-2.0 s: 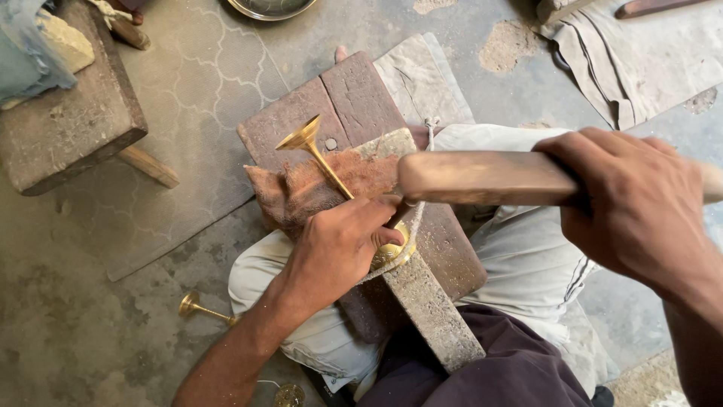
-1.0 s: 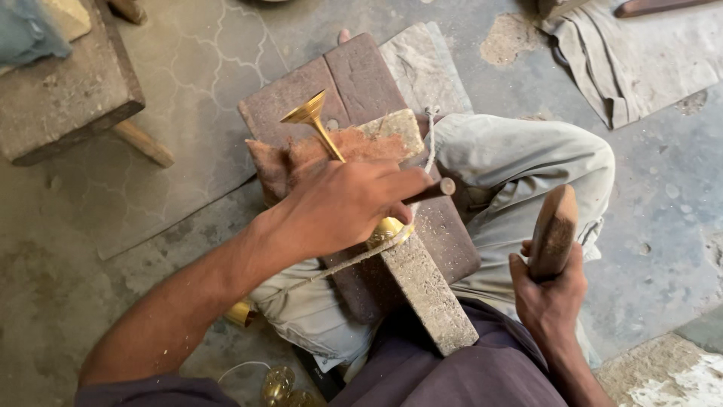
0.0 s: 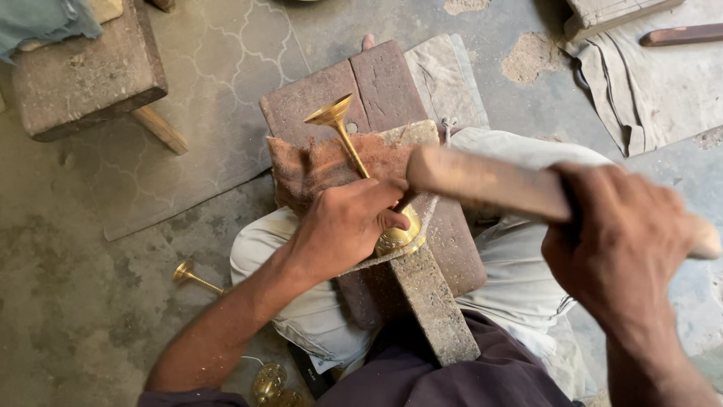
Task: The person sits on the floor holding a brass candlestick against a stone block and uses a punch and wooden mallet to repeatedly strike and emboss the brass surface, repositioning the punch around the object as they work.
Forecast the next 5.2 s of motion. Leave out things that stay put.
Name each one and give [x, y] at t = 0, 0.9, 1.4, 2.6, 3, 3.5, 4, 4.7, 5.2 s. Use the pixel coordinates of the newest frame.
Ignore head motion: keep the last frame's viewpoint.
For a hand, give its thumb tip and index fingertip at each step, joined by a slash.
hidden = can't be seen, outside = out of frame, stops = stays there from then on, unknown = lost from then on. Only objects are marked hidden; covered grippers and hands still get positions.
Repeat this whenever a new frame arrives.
wooden mallet stick: [554, 198] [574, 156] [591, 202] [524, 215] [512, 101] [348, 123] [366, 103] [371, 125] [426, 123]
metal punch: [403, 201] [406, 183] [415, 211] [368, 214] [351, 209] [353, 206] [356, 207] [361, 211] [379, 188]
left hand: [400, 217]/[409, 191] [415, 210]/[398, 186] [401, 223]/[413, 198] [386, 226]/[374, 214] [373, 221]/[359, 205] [376, 217]/[360, 202] [378, 220]/[363, 202] [381, 225]/[365, 208] [395, 207]/[382, 188]
right hand: [562, 216]/[567, 174] [576, 185]/[569, 149] [583, 214]/[600, 190] [540, 227]/[531, 185] [506, 168]/[533, 134] [450, 139]/[421, 118] [456, 142]/[427, 116] [458, 157]/[423, 121] [454, 155]/[469, 107]

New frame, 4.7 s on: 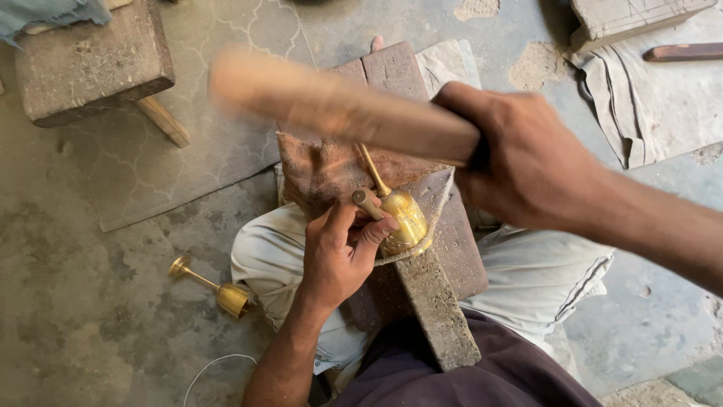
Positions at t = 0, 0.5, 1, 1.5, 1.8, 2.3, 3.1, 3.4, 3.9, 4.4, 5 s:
wooden mallet stick: [390, 122] [445, 122] [455, 137] [451, 132] [488, 73] [457, 124] [489, 95] [508, 80] [520, 80] [485, 130] [529, 110]
metal punch: [373, 209] [393, 186] [404, 186] [405, 181] [407, 182] [408, 184] [405, 180] [407, 178] [408, 173] [404, 173] [401, 151]
left hand: [393, 225]/[377, 206] [409, 206]/[397, 186] [421, 201]/[402, 182] [418, 204]/[400, 186] [419, 205]/[403, 177] [416, 207]/[399, 185] [414, 207]/[399, 181] [412, 205]/[399, 179] [416, 198]/[400, 172] [414, 197]/[396, 178] [418, 184]/[398, 156]
right hand: [476, 158]/[443, 120] [472, 156]/[489, 109] [495, 138]/[489, 103] [489, 136]/[482, 116] [487, 150]/[486, 112] [489, 156]/[492, 121] [498, 158]/[497, 118] [496, 159]/[494, 102] [503, 155]/[515, 106] [514, 143]/[508, 116] [542, 136]/[549, 96]

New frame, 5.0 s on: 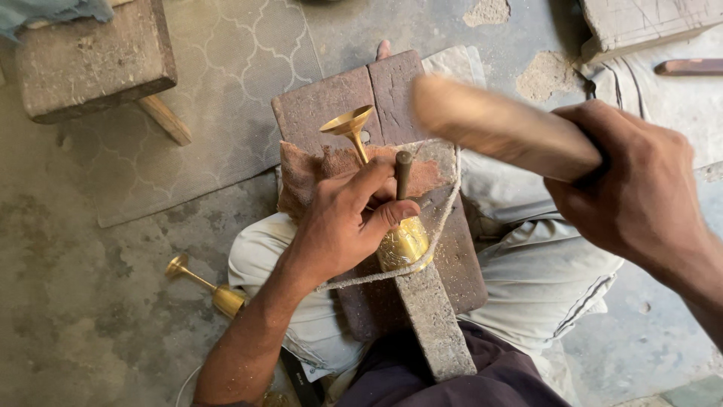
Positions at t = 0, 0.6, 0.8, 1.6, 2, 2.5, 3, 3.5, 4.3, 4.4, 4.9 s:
wooden mallet stick: [537, 140] [630, 153] [573, 189] [578, 203] [634, 189] [617, 209] [638, 201] [585, 157] [611, 199] [563, 225] [598, 298]
metal punch: [402, 179] [441, 205] [443, 209] [443, 219] [450, 220] [438, 213] [401, 204] [402, 209] [420, 220] [419, 227] [430, 268]
left hand: [419, 214]/[400, 183] [430, 223]/[443, 191] [427, 223]/[449, 195] [420, 228]/[442, 211] [424, 234]/[448, 212] [426, 237]/[448, 199] [418, 230]/[408, 204] [415, 238]/[398, 211] [418, 250]/[416, 220] [418, 253]/[418, 224] [401, 264]/[437, 262]
right hand: [548, 167]/[557, 127] [547, 204]/[568, 184] [558, 206]/[577, 182] [564, 211]/[574, 189] [557, 219]/[575, 196] [571, 224]/[596, 196] [566, 231]/[584, 221] [573, 205]/[596, 172] [561, 236]/[573, 207] [572, 244]/[578, 210] [542, 274]/[568, 258]

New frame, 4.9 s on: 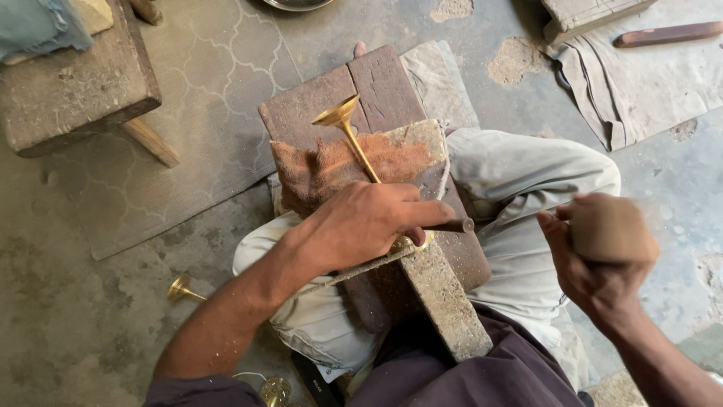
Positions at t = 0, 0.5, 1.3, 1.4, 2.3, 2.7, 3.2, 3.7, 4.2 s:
wooden mallet stick: [608, 232] [561, 245] [580, 194] [662, 178] [600, 278] [579, 247] [572, 248] [606, 241] [667, 256]
metal punch: [445, 225] [445, 238] [406, 213] [411, 213] [439, 244] [432, 234] [426, 237] [421, 233] [419, 238]
left hand: [416, 227]/[451, 218] [412, 230]/[447, 225] [418, 234]/[412, 199] [418, 235]/[416, 200] [416, 237]/[445, 233] [419, 246]/[435, 228] [417, 247]/[432, 229] [412, 240]/[427, 224] [410, 244]/[415, 229]
right hand: [550, 220]/[573, 199] [552, 222]/[575, 210] [592, 212]/[598, 178] [581, 209]/[627, 178] [554, 255]/[587, 245] [574, 243]/[588, 225] [573, 239]/[602, 223] [562, 221]/[581, 223] [563, 233]/[589, 219]

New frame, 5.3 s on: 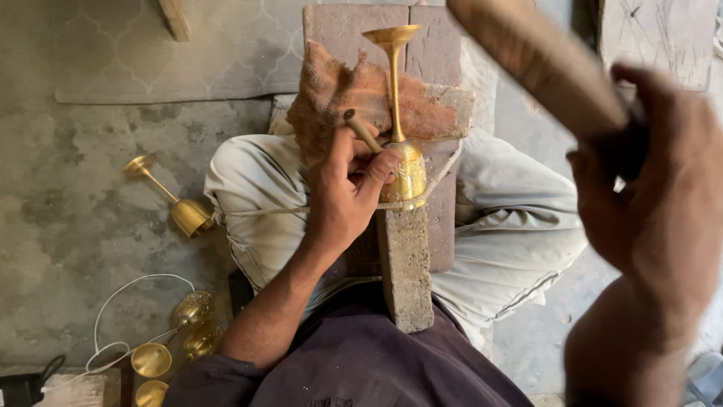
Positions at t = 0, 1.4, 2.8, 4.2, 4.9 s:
wooden mallet stick: [571, 90] [492, 114] [566, 129] [589, 153] [548, 68]
metal punch: [365, 133] hidden [418, 127] [345, 125] [406, 138]
left hand: [394, 153]/[377, 138] [406, 166]/[391, 160] [416, 152]/[419, 117] [374, 141]/[359, 135] [396, 168]/[381, 170]
right hand: [585, 145]/[631, 81] [557, 104]/[504, 45] [590, 154]/[599, 98] [566, 185]/[604, 144] [514, 43]/[479, 17]

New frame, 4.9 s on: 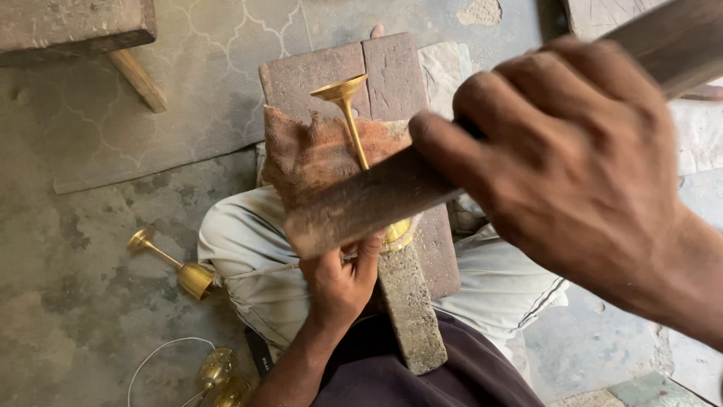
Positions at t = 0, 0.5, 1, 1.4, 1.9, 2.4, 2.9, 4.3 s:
wooden mallet stick: [497, 145] [578, 162] [591, 175] [564, 64] [419, 78] [390, 127] [556, 135] [391, 165]
metal punch: [381, 203] [424, 202] [363, 183] [347, 192] [345, 214] [344, 221] [406, 206] [326, 220]
left hand: [381, 227]/[366, 231] [415, 213]/[429, 191] [390, 204]/[381, 179] [373, 212]/[354, 187] [369, 226]/[352, 211] [372, 229]/[355, 222] [401, 216]/[408, 185] [344, 229]/[332, 219]
right hand: [458, 122]/[416, 108] [574, 188]/[571, 160] [571, 201]/[597, 183] [517, 140]/[548, 81] [480, 110]/[439, 68] [471, 150]/[439, 81] [541, 161]/[534, 132] [437, 155]/[403, 129]

